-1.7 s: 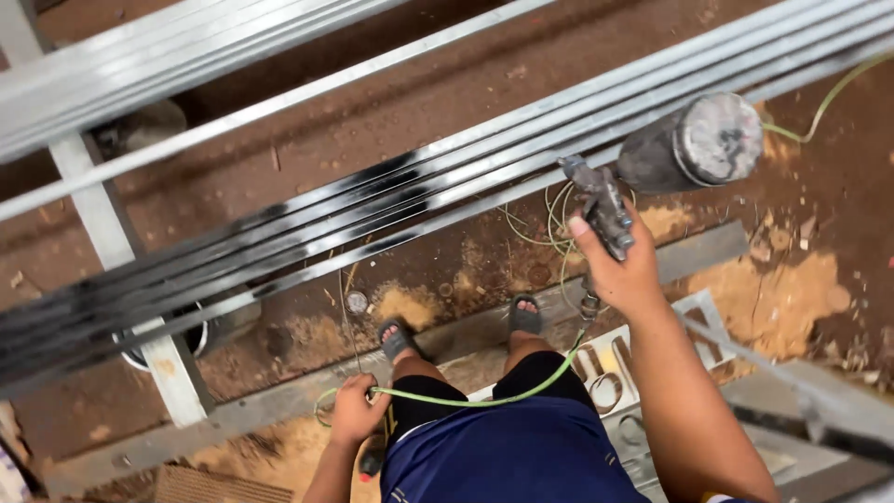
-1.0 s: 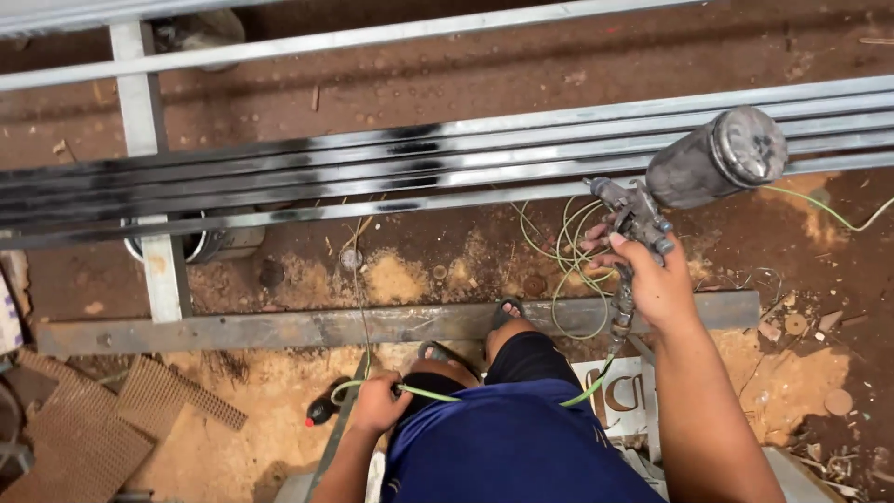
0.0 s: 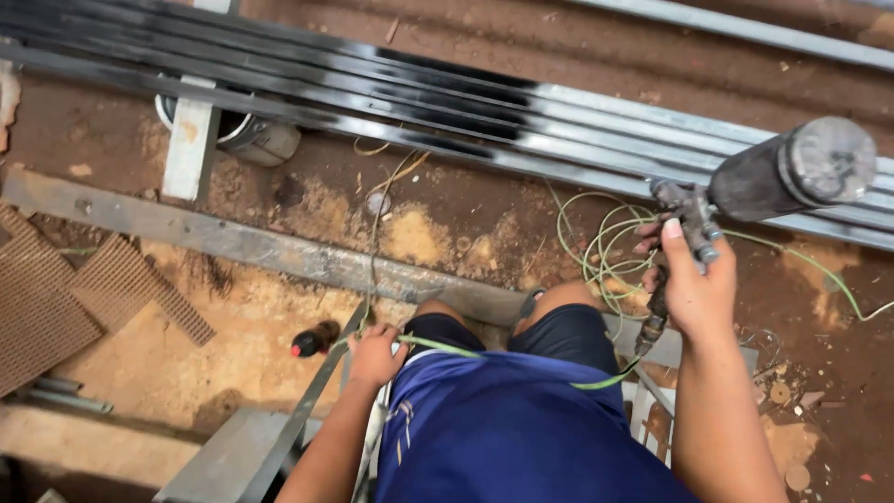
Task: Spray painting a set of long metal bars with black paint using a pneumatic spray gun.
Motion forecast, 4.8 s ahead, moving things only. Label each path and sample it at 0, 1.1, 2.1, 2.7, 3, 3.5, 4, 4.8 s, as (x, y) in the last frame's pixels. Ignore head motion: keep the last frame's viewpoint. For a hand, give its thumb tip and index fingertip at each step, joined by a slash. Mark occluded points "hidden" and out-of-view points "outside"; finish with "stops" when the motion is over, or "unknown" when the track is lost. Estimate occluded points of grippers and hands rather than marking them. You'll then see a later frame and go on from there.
gray pneumatic spray gun with paint cup: (710, 207) (622, 203) (605, 221) (581, 213) (552, 204) (515, 195) (518, 191) (585, 208)
green air hose: (447, 348) (477, 279) (475, 299) (474, 298) (472, 298) (469, 299) (471, 299) (480, 300)
left hand: (405, 343)/(399, 333) (464, 244)/(453, 246) (461, 274)/(459, 271) (459, 274)/(452, 274) (457, 276)/(456, 273) (449, 276)/(445, 280) (451, 275)/(451, 276) (461, 274)/(458, 272)
right hand: (670, 222)/(660, 218) (617, 209)/(608, 202) (591, 224)/(582, 238) (569, 214)/(563, 231) (541, 209)/(538, 228) (506, 203)/(514, 223) (507, 199)/(507, 214) (575, 208)/(564, 224)

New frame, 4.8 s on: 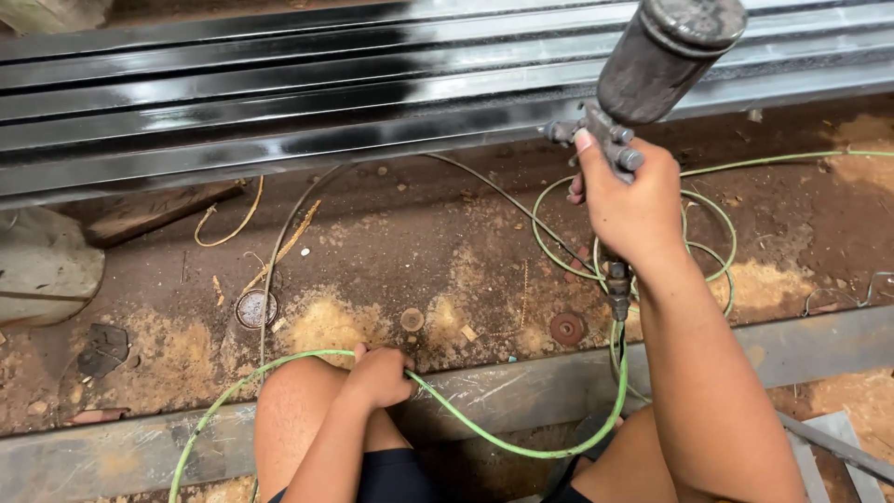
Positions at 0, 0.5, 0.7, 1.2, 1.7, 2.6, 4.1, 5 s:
gray pneumatic spray gun with paint cup: (609, 126) (727, 110) (719, 117) (619, 140) (522, 144) (547, 127) (582, 115) (513, 113)
green air hose: (468, 422) (461, 402) (460, 405) (458, 421) (439, 419) (465, 424) (467, 410) (452, 425)
left hand: (412, 385)/(409, 381) (413, 368)/(411, 370) (409, 372)/(402, 380) (401, 381)/(396, 382) (383, 390)/(380, 390) (420, 385)/(419, 388) (447, 400)/(437, 398) (436, 422)/(428, 423)
right hand: (584, 139)/(576, 187) (690, 119)/(670, 152) (686, 129)/(667, 180) (596, 155)/(584, 201) (508, 163)/(507, 210) (522, 153)/(522, 191) (563, 141)/(569, 187) (493, 135)/(501, 168)

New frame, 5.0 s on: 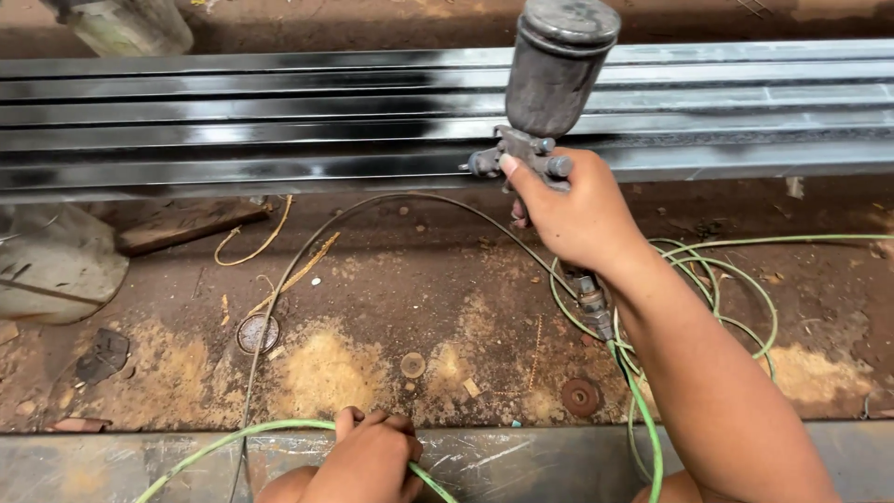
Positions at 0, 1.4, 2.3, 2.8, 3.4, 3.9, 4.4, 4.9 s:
gray pneumatic spray gun with paint cup: (531, 140) (815, 150) (721, 147) (613, 149) (508, 155) (605, 156) (710, 160) (813, 156)
green air hose: (436, 488) (507, 499) outside outside outside outside outside outside
left hand: (417, 481)/(408, 480) (473, 493)/(454, 481) (469, 502)/(450, 486) (444, 501)/(427, 485) outside/(396, 496) (433, 499)/(418, 482) (479, 489)/(463, 471) (497, 487)/(480, 470)
right hand: (507, 161)/(514, 197) (783, 158)/(775, 188) (693, 159)/(689, 199) (591, 161)/(591, 199) (487, 174)/(489, 207) (581, 168)/(583, 214) (685, 172)/(681, 216) (782, 163)/(770, 177)

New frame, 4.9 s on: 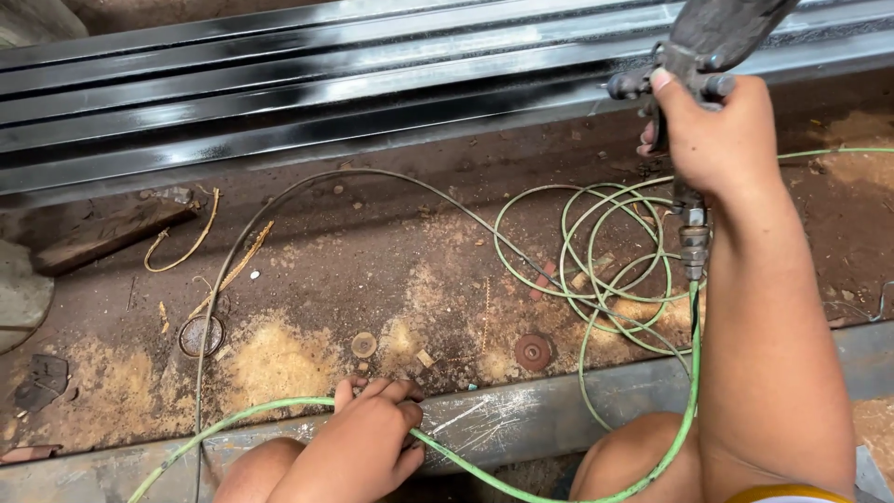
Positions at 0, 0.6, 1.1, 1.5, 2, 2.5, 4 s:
gray pneumatic spray gun with paint cup: (687, 64) (708, 67) (644, 68) (572, 74) (469, 85) (361, 108) (672, 75)
green air hose: (468, 468) (471, 468) (461, 478) (448, 484) (424, 493) (403, 498) (488, 462)
left hand: (422, 453)/(407, 438) (422, 455)/(413, 438) (411, 462)/(400, 444) (400, 468)/(388, 448) (374, 476)/(360, 465) (352, 485)/(340, 469) (436, 434)/(425, 422)
right hand: (659, 77)/(651, 95) (681, 79)/(674, 104) (620, 83)/(615, 115) (552, 90)/(554, 125) (450, 105)/(452, 140) (343, 132)/(346, 159) (645, 90)/(641, 125)

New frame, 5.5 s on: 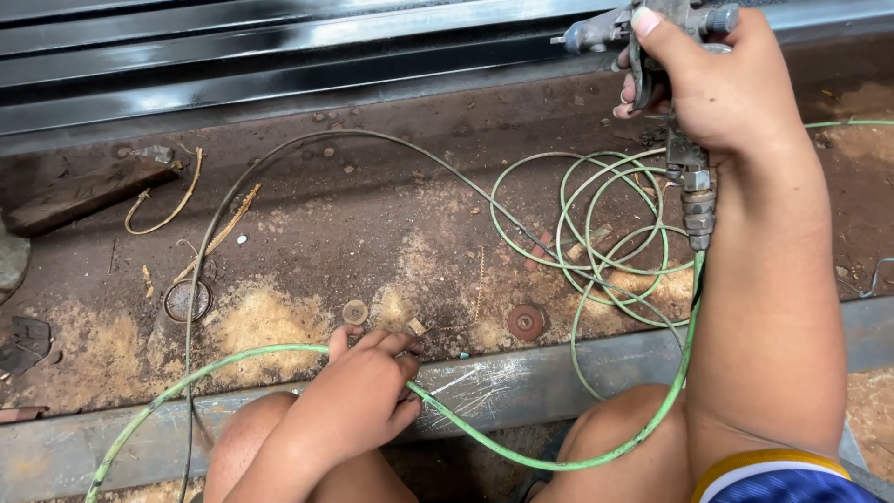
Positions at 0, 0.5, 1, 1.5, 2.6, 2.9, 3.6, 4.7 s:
gray pneumatic spray gun with paint cup: (670, 28) (715, 30) (732, 52) (583, 46) (288, 52) (335, 40) (401, 24) (563, 33)
green air hose: (471, 430) (479, 429) (474, 419) (433, 432) (362, 462) (360, 448) (390, 454) (447, 435)
left hand: (419, 402)/(408, 387) (426, 404)/(414, 388) (421, 404)/(410, 387) (384, 416)/(367, 400) (319, 453)/(308, 439) (318, 442)/(304, 427) (346, 443)/(334, 424) (402, 421)/(387, 405)
right hand: (638, 17)/(638, 45) (692, 16)/(706, 11) outside/(729, 8) (568, 7)/(583, 9) (256, 50)/(259, 70) (304, 2)/(307, 13) (377, 12)/(385, 27) outside

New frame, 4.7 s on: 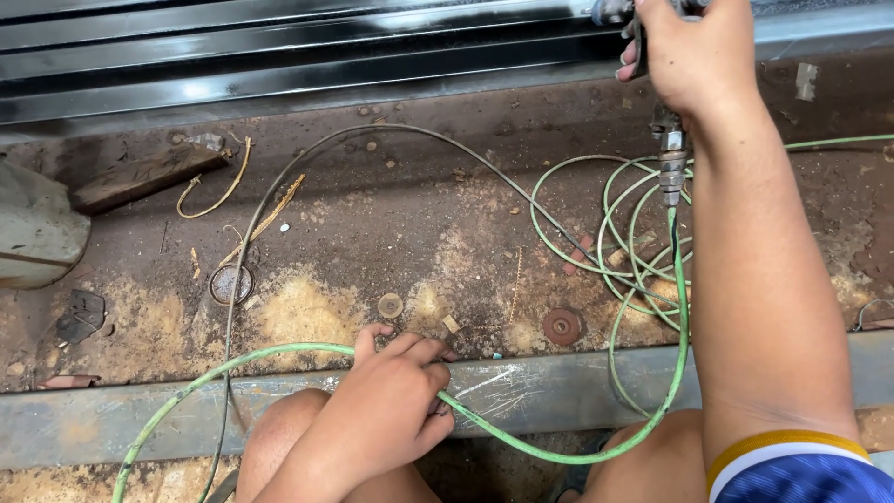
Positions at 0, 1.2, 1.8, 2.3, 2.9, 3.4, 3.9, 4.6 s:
gray pneumatic spray gun with paint cup: (645, 28) (759, 91) (668, 100) (605, 103) (537, 106) (481, 103) (493, 112) (595, 112)
green air hose: (496, 432) (507, 415) (482, 436) (470, 450) (455, 464) (446, 465) (445, 468) (478, 461)
left hand: (452, 414)/(435, 397) (454, 407)/(438, 388) (432, 425)/(418, 404) (422, 438)/(407, 411) (409, 451)/(397, 419) (403, 458)/(392, 424) (404, 462)/(393, 427) (432, 444)/(417, 418)
right hand: outside outside outside (569, 3)/(556, 0) (493, 10)/(479, 8) (434, 19)/(411, 21) (440, 14)/(428, 23) (558, 8)/(547, 6)

